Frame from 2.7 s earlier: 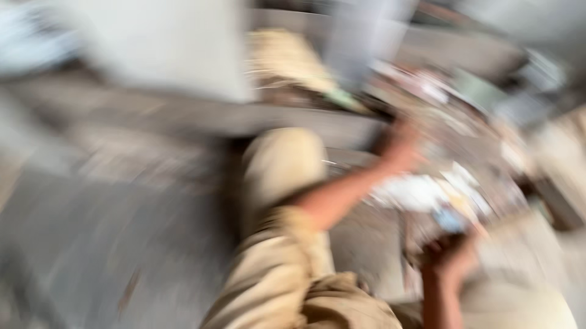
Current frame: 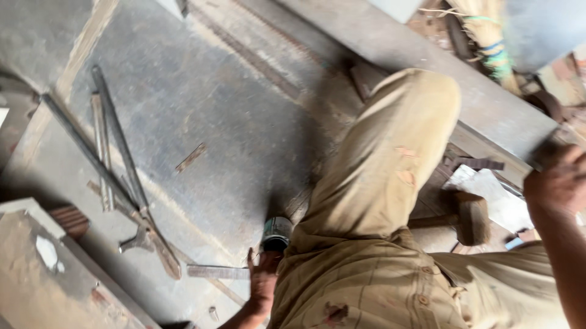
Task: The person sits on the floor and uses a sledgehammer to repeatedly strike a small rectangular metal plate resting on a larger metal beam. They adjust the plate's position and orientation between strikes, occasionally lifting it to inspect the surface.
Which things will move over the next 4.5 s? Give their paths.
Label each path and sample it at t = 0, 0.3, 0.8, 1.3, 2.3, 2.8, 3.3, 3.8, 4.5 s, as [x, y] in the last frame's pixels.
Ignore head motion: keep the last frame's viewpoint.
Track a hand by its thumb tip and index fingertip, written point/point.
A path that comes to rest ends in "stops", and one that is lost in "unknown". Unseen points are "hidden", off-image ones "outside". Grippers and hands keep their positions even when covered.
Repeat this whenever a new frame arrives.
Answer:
wooden mallet: [461, 220] [461, 220] [461, 220] [461, 220] [461, 220] [468, 220] outside outside outside
small rusty ridged metal plate: [568, 137] [565, 138] [583, 147] [582, 148] [542, 162] [544, 170] [543, 167] [542, 172] [547, 172]
left hand: [283, 283]/[284, 250] [269, 223]/[258, 229] [289, 247]/[287, 250] [275, 218]/[273, 222] [514, 151]/[494, 137] [520, 170]/[515, 169] [512, 168]/[499, 174] [511, 173]/[500, 179] [516, 177]/[506, 181]
right hand: [549, 174]/[574, 158] [542, 168]/[557, 165] [539, 166]/[551, 163] [537, 169]/[562, 146] [549, 193]/[552, 190] [439, 209]/[433, 214] [566, 279]/[548, 281] outside outside

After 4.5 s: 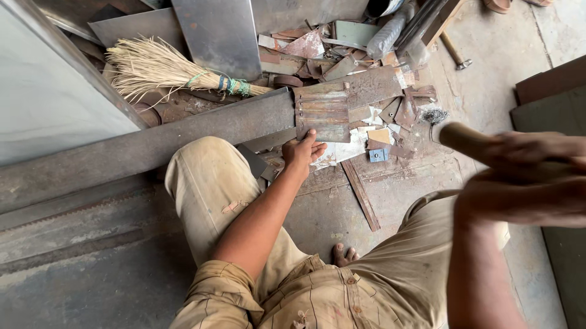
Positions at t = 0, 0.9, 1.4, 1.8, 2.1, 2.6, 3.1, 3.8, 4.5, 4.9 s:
wooden mallet: [554, 171] [348, 98] [577, 172] [401, 55] outside [359, 104] [344, 108] [335, 105] [349, 109] [404, 83]
small rusty ridged metal plate: [321, 113] [319, 111] [320, 110] [320, 107] [318, 106] [307, 107] [294, 106] [291, 105] [307, 107] [317, 105]
left hand: [314, 132]/[315, 137] [315, 128]/[318, 134] [314, 129]/[318, 136] [320, 131]/[321, 133] [312, 124]/[315, 130] [306, 126]/[306, 127] [296, 115]/[296, 131] [300, 112]/[299, 125] [302, 127]/[302, 132] [312, 127]/[310, 145]
right hand: [504, 177]/[497, 159] [357, 156]/[361, 161] [458, 138]/[438, 143] [376, 156]/[374, 153] [476, 163]/[483, 152] [345, 167]/[360, 169] [318, 170]/[337, 166] [310, 145]/[308, 145] [326, 154]/[333, 158] [368, 153]/[365, 165]

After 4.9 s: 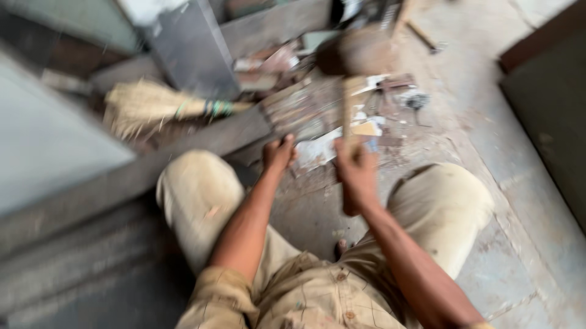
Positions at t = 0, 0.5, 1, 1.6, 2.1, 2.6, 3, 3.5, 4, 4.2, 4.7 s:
wooden mallet: [353, 73] [425, 80] [421, 63] [412, 84] [383, 52] [352, 59] [301, 77] [303, 70] [316, 72] [288, 101] [289, 105]
left hand: [292, 133]/[294, 150] [295, 138]/[297, 148] [296, 139]/[300, 152] [300, 146]/[303, 157] [299, 147]/[301, 160] [299, 144]/[301, 159] [298, 141]/[300, 157] [299, 143]/[302, 159] [292, 135]/[295, 151] [291, 137]/[294, 154] [290, 136]/[290, 152]
right hand: [338, 145]/[340, 156] [343, 129]/[347, 130] [363, 124]/[363, 128] [346, 133]/[349, 135] [350, 123]/[355, 125] [337, 132]/[344, 138] [315, 142]/[330, 144] [315, 140]/[332, 142] [319, 145]/[330, 150] [305, 151]/[322, 151] [307, 153]/[324, 154]

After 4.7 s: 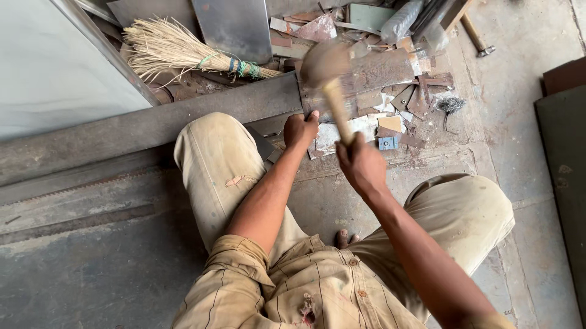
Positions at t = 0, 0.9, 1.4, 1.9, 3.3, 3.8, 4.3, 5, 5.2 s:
wooden mallet: [331, 80] [432, 56] [426, 38] [397, 35] [339, 72] [375, 58] [431, 38] [359, 79] [446, 51]
small rusty ridged metal plate: [320, 96] [320, 89] [317, 87] [318, 86] [318, 96] [324, 95] [322, 96] [310, 106] [321, 96]
left hand: [316, 112]/[313, 129] [314, 108]/[312, 126] [313, 105]/[308, 120] [314, 104]/[312, 121] [315, 119]/[310, 132] [316, 121]/[308, 128] [316, 119]/[311, 131] [312, 126]/[309, 130] [314, 118]/[305, 121]
right hand: [339, 136]/[355, 140] [385, 129]/[391, 128] [389, 122]/[391, 126] [371, 124]/[375, 123] [350, 134]/[364, 135] [351, 134]/[358, 131] [381, 129]/[388, 125] [349, 147]/[356, 154] [395, 147]/[399, 146]

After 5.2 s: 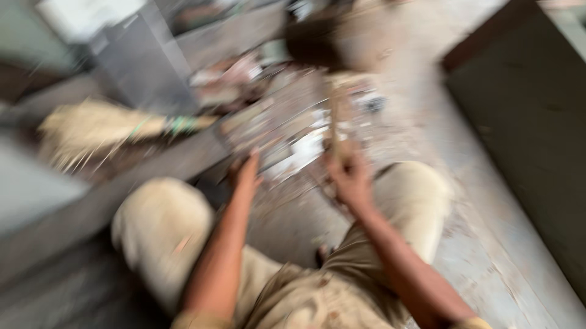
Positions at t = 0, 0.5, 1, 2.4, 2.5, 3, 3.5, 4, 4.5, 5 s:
wooden mallet: [339, 66] [270, 109] [254, 111] [271, 97] [277, 97] [260, 110] [263, 116] [352, 48] [310, 57] [278, 81]
small rusty ridged metal plate: [256, 130] [255, 136] [252, 137] [244, 131] [242, 130] [234, 129] [241, 132] [246, 130] stops
left hand: [255, 152]/[250, 156] [252, 146]/[253, 157] [253, 145]/[254, 155] [245, 146]/[251, 154] [245, 145]/[251, 151] [251, 147]/[255, 161] [232, 115]/[218, 107] [220, 122]/[214, 116] [221, 120]/[216, 119] [219, 115]/[213, 115]
right hand: [328, 158]/[333, 156] [290, 166]/[305, 169] [280, 167]/[292, 167] [293, 158]/[308, 155] [292, 155]/[304, 161] [288, 164]/[303, 161] [285, 171]/[292, 171] [320, 127]/[323, 135] [313, 132]/[316, 144] [295, 152]/[301, 159]

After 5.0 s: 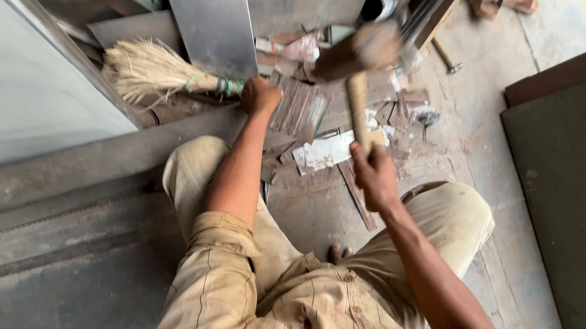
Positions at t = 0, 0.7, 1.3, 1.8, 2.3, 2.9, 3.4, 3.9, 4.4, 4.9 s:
wooden mallet: [357, 69] [393, 51] [373, 61] [306, 104] [310, 104] [314, 113] [305, 111] [311, 116] [299, 128] [368, 105]
small rusty ridged metal plate: [299, 109] [292, 101] [285, 93] [276, 82] [281, 80] [286, 85] [286, 79] [297, 80] [304, 86] [303, 92]
left hand: [277, 89]/[271, 87] [267, 87]/[258, 88] [256, 77]/[254, 87] [258, 79]/[249, 86] [264, 78]/[253, 86] [271, 84]/[254, 86] [272, 81]/[260, 86] [281, 85]/[265, 85] [286, 87]/[265, 86] [286, 89]/[262, 88]
right hand: [353, 147]/[354, 156] [368, 141]/[368, 148] [357, 153]/[361, 154] [321, 172]/[336, 176] [321, 168]/[338, 172] [321, 178]/[324, 177] [313, 166]/[328, 178] [323, 166]/[327, 183] [314, 182]/[329, 179] [345, 164]/[348, 168]

